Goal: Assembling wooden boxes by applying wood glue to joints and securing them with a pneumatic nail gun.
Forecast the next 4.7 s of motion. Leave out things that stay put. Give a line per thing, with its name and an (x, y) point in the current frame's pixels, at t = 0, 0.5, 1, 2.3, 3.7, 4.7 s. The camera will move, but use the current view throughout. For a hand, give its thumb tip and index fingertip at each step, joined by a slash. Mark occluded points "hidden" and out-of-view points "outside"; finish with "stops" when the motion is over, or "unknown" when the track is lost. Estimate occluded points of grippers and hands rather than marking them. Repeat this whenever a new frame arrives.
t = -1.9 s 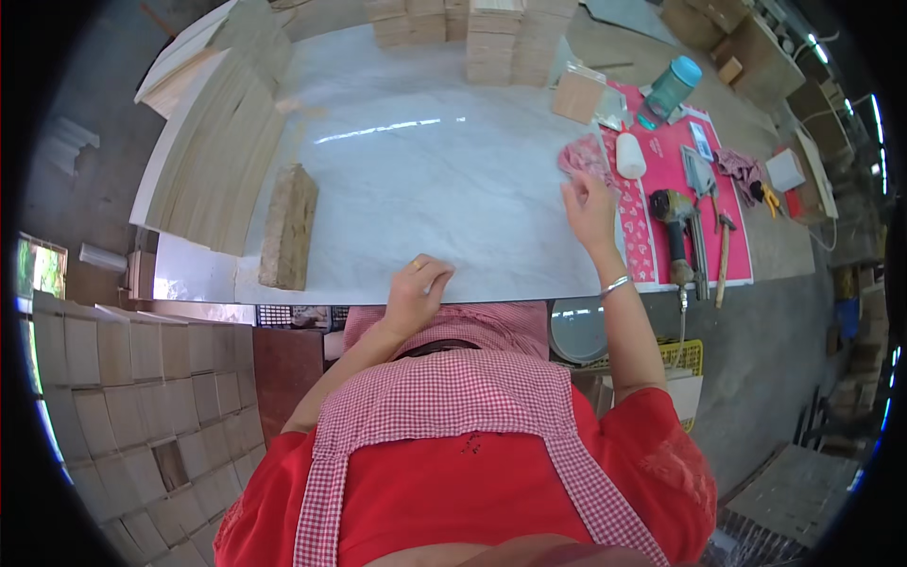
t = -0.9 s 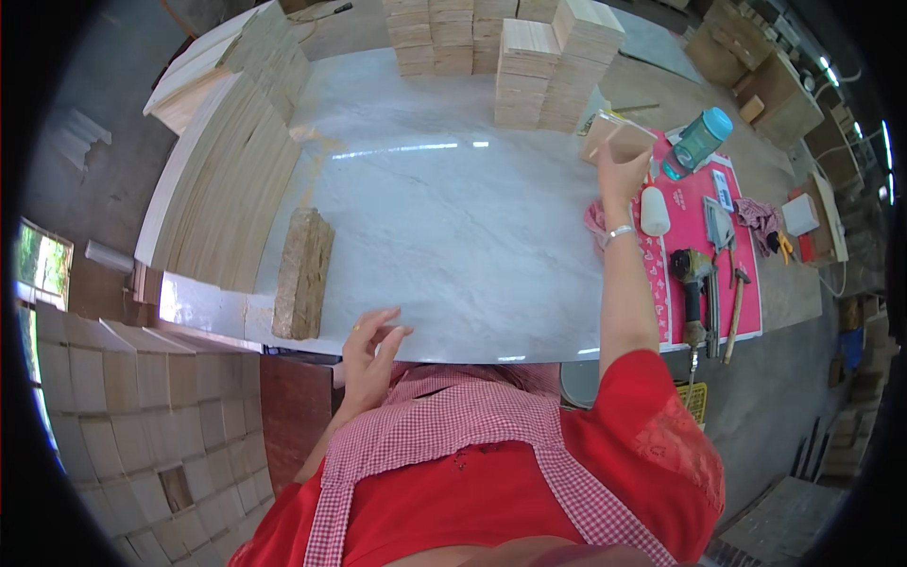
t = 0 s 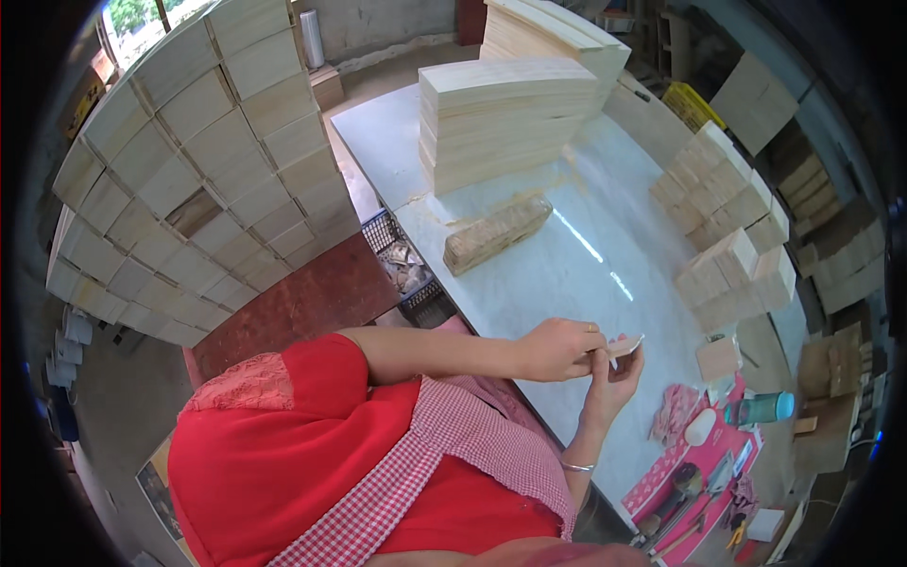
small square wooden panel: (621, 349) (612, 390) (605, 396) (597, 382) hidden (587, 365)
long wooden plank: (507, 71) (518, 77) (582, 144) (516, 273) (538, 292) (535, 292)
left hand: (595, 368)/(601, 348) (523, 96)/(489, 59) (565, 151)/(565, 109) (541, 356)/(589, 322) (553, 368)/(602, 336) (550, 368)/(600, 334)
right hand: (598, 353)/(640, 340) (591, 391)/(635, 380) (590, 397)/(631, 383) (560, 396)/(613, 368) unknown

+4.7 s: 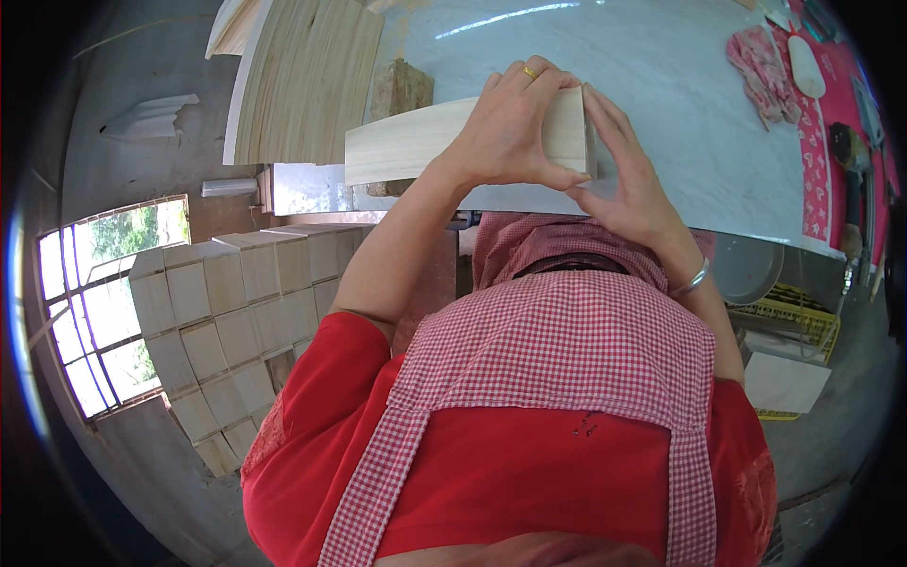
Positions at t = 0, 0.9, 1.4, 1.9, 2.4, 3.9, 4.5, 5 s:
small square wooden panel: (588, 135) (574, 133) (571, 122) (559, 116) (553, 110) hidden hidden hidden
long wooden plank: (456, 139) (431, 134) (462, 110) (500, 94) (498, 85) (459, 127) (446, 141) (456, 138)
pneumatic nail gun: (853, 173) (853, 173) (849, 168) (846, 170) (843, 166) (821, 114) (724, 127) (712, 121)
left hand: (572, 170)/(573, 84) (553, 157)/(553, 85) (540, 136)/(548, 71) (529, 125)/(539, 61) (529, 120)/(532, 55) (599, 156)/(592, 79) (593, 167)/(577, 80) (584, 150)/(556, 80)
right hand: (573, 185)/(587, 93) (786, 160)/(789, 167) (825, 161)/(839, 162) (826, 170)/(843, 161) (820, 167)/(842, 157) (827, 157)/(835, 149) (743, 189)/(735, 116) (725, 189)/(737, 117)

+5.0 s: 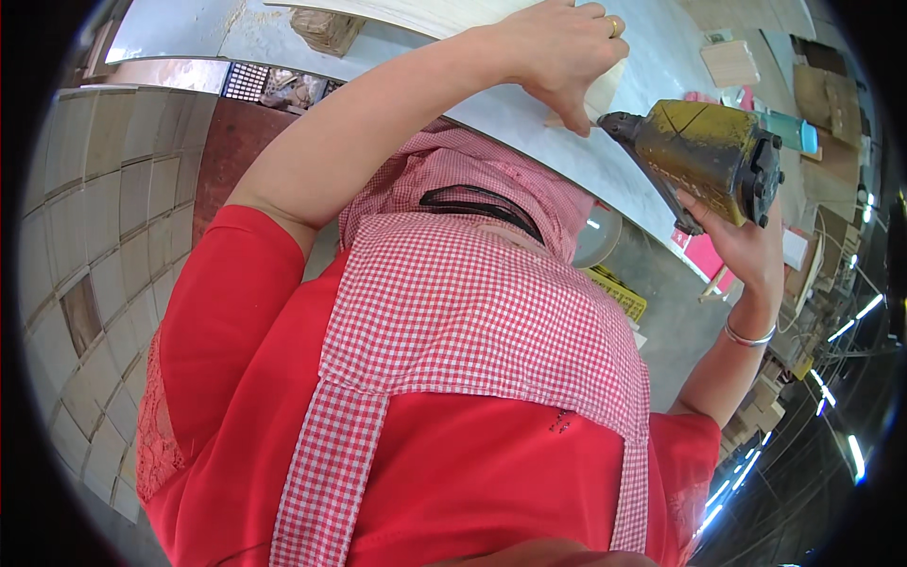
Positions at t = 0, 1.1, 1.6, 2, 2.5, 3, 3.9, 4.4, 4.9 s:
long wooden plank: (439, 13) (444, 10) (447, 9) (456, 27) outside (490, 71) (533, 51) (517, 61) (546, 55)
pneumatic nail gun: (701, 156) (715, 97) (733, 111) (746, 213) (728, 217) (725, 230) stops
small square wooden panel: (730, 64) (730, 64) (730, 64) (730, 64) (730, 64) (728, 64) (712, 99) (663, 190) (627, 141)
left hand: (564, 100)/(586, 35) (575, 121)/(593, 50) (578, 123)/(595, 45) (506, 16)/outside outside (448, 54)/(447, 46) (583, 135)/(604, 86) (582, 167)/(626, 135) (607, 157)/(660, 101)
right hand: (684, 199)/(714, 163) (705, 134)/(714, 108) (709, 135)/(721, 115) (722, 238)/(743, 222) (715, 202)/(742, 208) (703, 43)/(736, 89) (701, 86)/(720, 99) (645, 182)/(645, 175) (595, 141)/(633, 124)

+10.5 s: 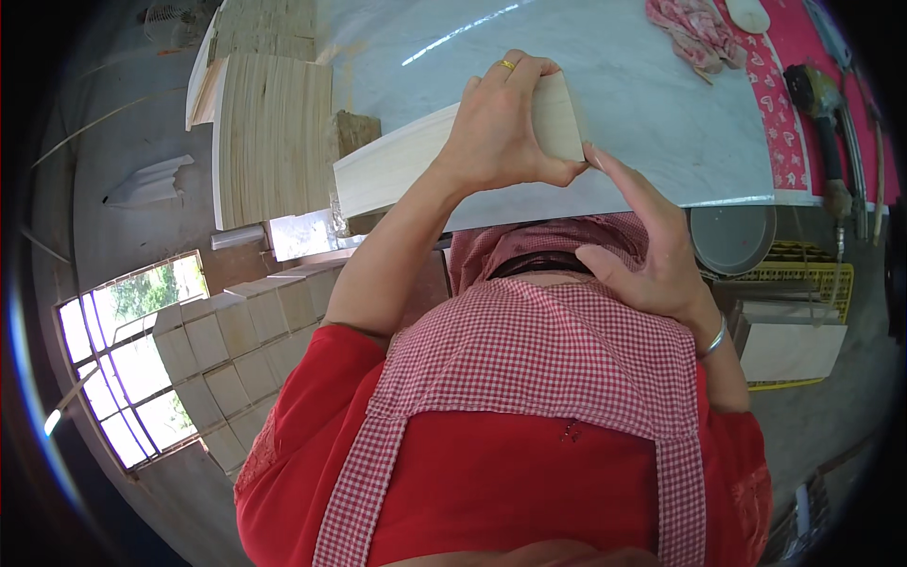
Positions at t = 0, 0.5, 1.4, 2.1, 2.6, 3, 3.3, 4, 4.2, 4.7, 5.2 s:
small square wooden panel: hidden hidden (384, 202) (384, 204) (388, 204) (385, 206) (385, 208) (355, 171) (380, 160) (396, 191) (400, 192)
long wooden plank: (438, 146) (438, 149) (456, 134) (449, 139) (451, 137) (451, 138) (451, 142) (488, 164) (517, 146) (522, 152) (528, 151)
pneumatic nail gun: (822, 119) (826, 119) (726, 125) (677, 107) (648, 70) (651, 20) (644, 23) (831, 99) (835, 130) (832, 140) (832, 140)
small square wooden panel: (578, 116) (574, 125) (592, 156) (586, 163) hidden hidden hidden (577, 72) (624, 83) (605, 110) (618, 113)
white glue bottle with red nozzle: (747, 14) (747, 14) (747, 14) (747, 14) (747, 14) (747, 14) (747, 14) (747, 14) (747, 14) outside hidden
left hand: (570, 160)/(553, 76) (572, 168)/(552, 81) (599, 151)/(576, 69) (600, 155)/(570, 80) (608, 155)/(561, 82) (608, 157)/(556, 85) (609, 163)/(556, 87) (487, 159)/(478, 138) (526, 174)/(528, 166) (538, 180)/(521, 129) (547, 177)/(527, 126)
right hand: (584, 251)/(602, 151) (816, 129)/(824, 148) (758, 161)/(770, 105) (715, 166)/(722, 85) (693, 122)/(695, 57) (694, 60)/(690, 14) (686, 61)/(674, 10) (840, 145)/(849, 105) (823, 159)/(844, 130) outside unknown

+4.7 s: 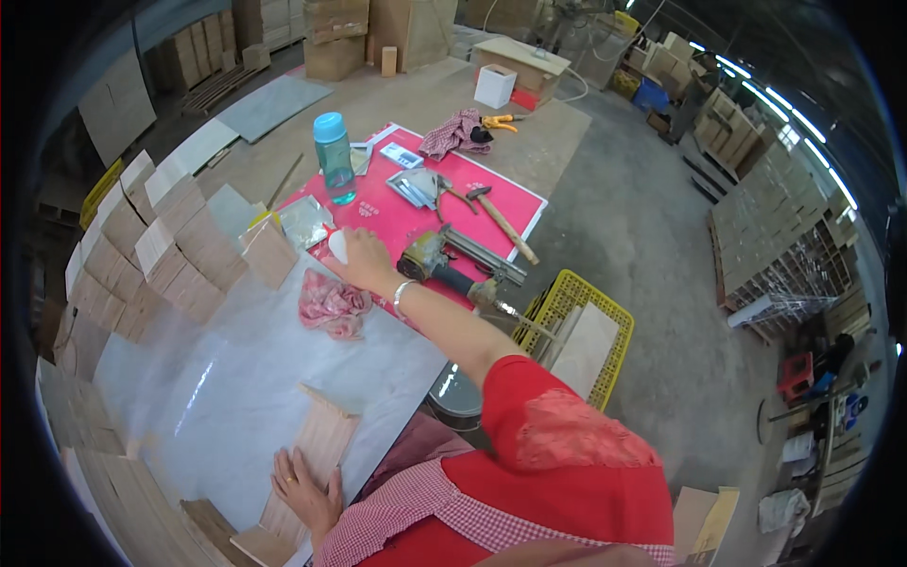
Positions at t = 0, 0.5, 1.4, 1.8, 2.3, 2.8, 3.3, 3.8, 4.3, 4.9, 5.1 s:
small square wooden panel: (262, 546) (265, 545) (272, 524) (272, 524) (269, 524) (281, 506) (263, 521) (270, 521) (277, 521) (276, 490) (279, 490)
long wooden plank: (309, 468) (311, 464) (320, 447) (320, 448) (318, 453) (330, 448) (310, 451) (314, 399) (333, 442) (335, 447) (343, 450)
small square wooden panel: (329, 401) (336, 397) (354, 377) (356, 375) (358, 373) (360, 370) (336, 357) (322, 348) (334, 355) (355, 366) (357, 371)
white glue bottle with red nozzle: (340, 245) (340, 210) (254, 356) (234, 378) (238, 387) (262, 426) (279, 403) (382, 355) (327, 398) (279, 519) (284, 528)
left hand: (333, 477)/(295, 454) (336, 471)/(296, 449) (306, 474)/(304, 471) (305, 468)/(302, 463) (342, 465)/(302, 445) (355, 456)/(312, 439) (326, 460)/(290, 439) (322, 420)/(290, 399) (352, 463)/(311, 442) (353, 450)/(320, 432) (350, 448)/(314, 431)
right hand: (333, 263)/(348, 231) (337, 228)/(359, 202) (259, 358)/(268, 303) (238, 385)/(242, 312) (232, 411)/(234, 334) (265, 416)/(255, 377) (273, 426)/(275, 364) (357, 365)/(392, 305) (346, 407)/(331, 367) (288, 515)/(247, 468) (299, 524)/(254, 477)

